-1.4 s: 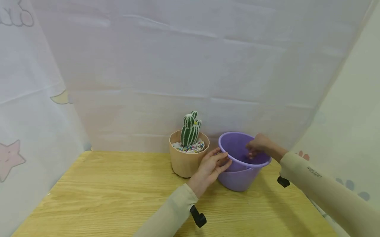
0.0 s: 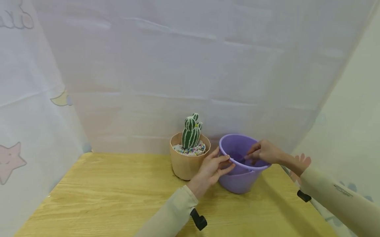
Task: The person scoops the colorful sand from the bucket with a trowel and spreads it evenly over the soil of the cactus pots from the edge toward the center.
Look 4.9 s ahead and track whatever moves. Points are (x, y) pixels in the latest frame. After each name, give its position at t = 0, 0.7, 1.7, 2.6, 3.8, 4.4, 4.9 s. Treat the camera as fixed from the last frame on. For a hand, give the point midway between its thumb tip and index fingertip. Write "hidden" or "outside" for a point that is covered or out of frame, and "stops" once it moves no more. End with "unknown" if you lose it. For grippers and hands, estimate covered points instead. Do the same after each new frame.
purple trowel with pink handle: (245, 159) (247, 157) (249, 160) (252, 155) (256, 154) (263, 154) (263, 154)
right hand: (243, 157) (243, 156) (251, 154) (259, 150) (265, 150) (272, 151) (276, 152)

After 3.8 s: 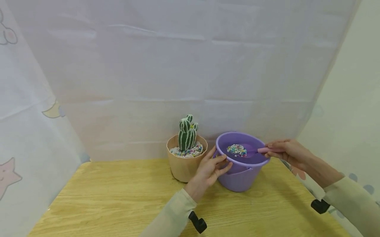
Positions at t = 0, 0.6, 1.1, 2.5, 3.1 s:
purple trowel with pink handle: (253, 151) (260, 151) (260, 151) (255, 150) (241, 146)
left hand: (217, 150) (217, 150) (218, 150) (203, 156) (172, 146)
right hand: (262, 146) (268, 147) (272, 148) (265, 146) (251, 143)

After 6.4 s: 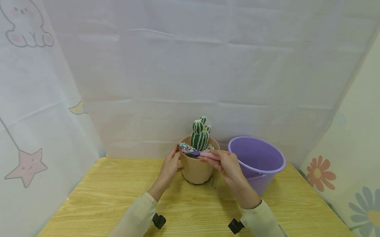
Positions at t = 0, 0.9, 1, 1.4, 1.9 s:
purple trowel with pink handle: (197, 153) (197, 150) (197, 150) (198, 149) (207, 146)
right hand: (204, 150) (204, 147) (204, 147) (204, 148) (215, 144)

